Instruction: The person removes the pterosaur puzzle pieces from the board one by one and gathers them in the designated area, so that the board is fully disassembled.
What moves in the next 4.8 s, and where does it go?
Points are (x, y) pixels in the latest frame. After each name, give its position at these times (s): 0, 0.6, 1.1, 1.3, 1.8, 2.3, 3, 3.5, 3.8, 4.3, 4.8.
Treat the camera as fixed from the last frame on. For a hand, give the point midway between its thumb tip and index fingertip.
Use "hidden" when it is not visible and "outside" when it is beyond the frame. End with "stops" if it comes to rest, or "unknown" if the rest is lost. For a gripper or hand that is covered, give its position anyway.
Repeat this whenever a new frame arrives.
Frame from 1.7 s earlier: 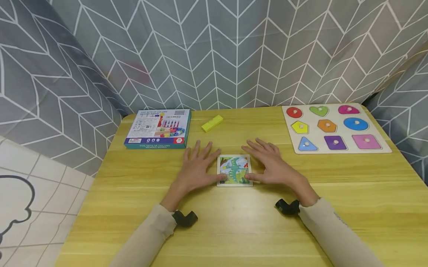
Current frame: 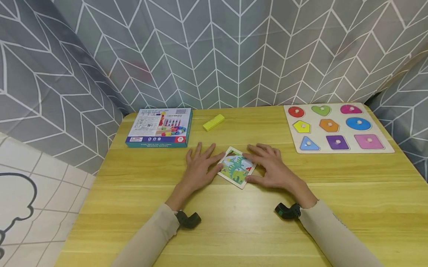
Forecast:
jigsaw piece with dark green corner: (232, 154) (234, 153) (236, 154) (238, 154) (240, 153) stops
left hand: (222, 159) (228, 162) (230, 164) (230, 164) (231, 167) (234, 170) stops
right hand: (242, 167) (241, 168) (243, 163) (243, 163) (244, 162) (244, 162) (242, 154) stops

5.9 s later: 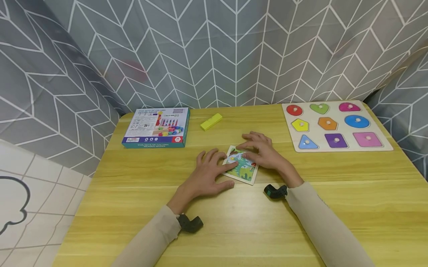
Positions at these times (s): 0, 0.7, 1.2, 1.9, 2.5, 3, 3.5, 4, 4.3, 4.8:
jigsaw piece with dark green corner: (233, 153) (234, 153) (236, 154) (237, 155) (238, 155) (238, 155) (238, 154) (242, 146) (243, 144) (244, 137)
right hand: (239, 152) (239, 152) (239, 152) (236, 154) (237, 155) (235, 155) (235, 155) (240, 146) (242, 143) (243, 135)

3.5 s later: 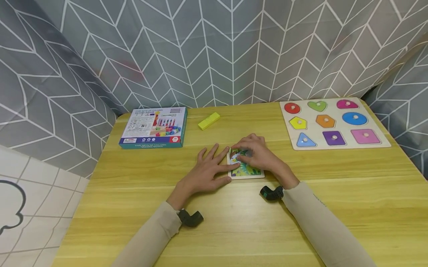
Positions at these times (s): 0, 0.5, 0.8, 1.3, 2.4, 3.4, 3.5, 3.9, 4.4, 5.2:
jigsaw piece with dark green corner: (236, 154) (239, 146) (241, 143) (241, 136) (238, 131) stops
right hand: (232, 154) (238, 145) (240, 142) (241, 134) (237, 129) (236, 142) (236, 145) (234, 153) (233, 154) (231, 155)

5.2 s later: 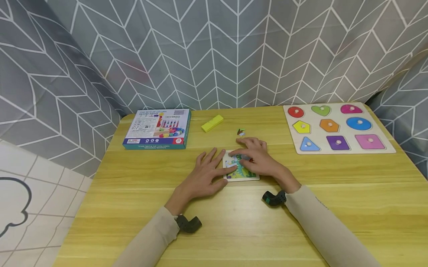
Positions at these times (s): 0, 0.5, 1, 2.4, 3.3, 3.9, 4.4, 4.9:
teal and pale blue jigsaw piece: (239, 157) (239, 157) (239, 157) (239, 157) (238, 156) (239, 155) (246, 142) (253, 136)
right hand: (234, 157) (234, 158) (236, 155) (236, 155) (234, 157) (236, 153) (244, 142) (251, 134)

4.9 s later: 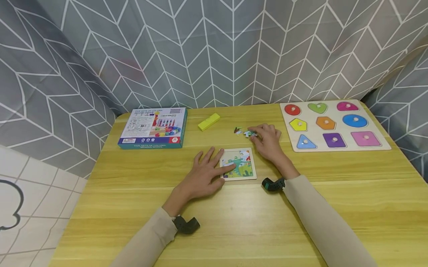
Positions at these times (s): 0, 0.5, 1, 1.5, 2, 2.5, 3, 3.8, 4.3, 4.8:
jigsaw piece with dark green corner: (238, 131) (238, 131) (238, 131) (238, 131) (238, 131) (238, 131) (238, 131) (237, 130) (236, 123) (236, 120)
right hand: (248, 132) (249, 129) (249, 128) (249, 128) (249, 128) (250, 127) (250, 125) (241, 135) (238, 129) (237, 126)

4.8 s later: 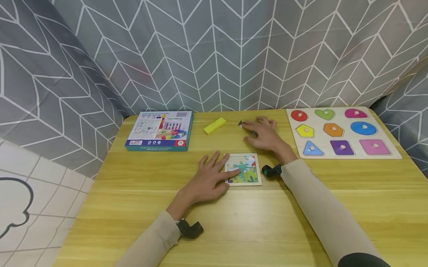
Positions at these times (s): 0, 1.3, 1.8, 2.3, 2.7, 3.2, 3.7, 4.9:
teal and pale blue jigsaw piece: (254, 133) (254, 124) hidden hidden hidden (255, 124) stops
right hand: (242, 130) (254, 128) (240, 130) (241, 129) (251, 128) (250, 155) (246, 162) (246, 162)

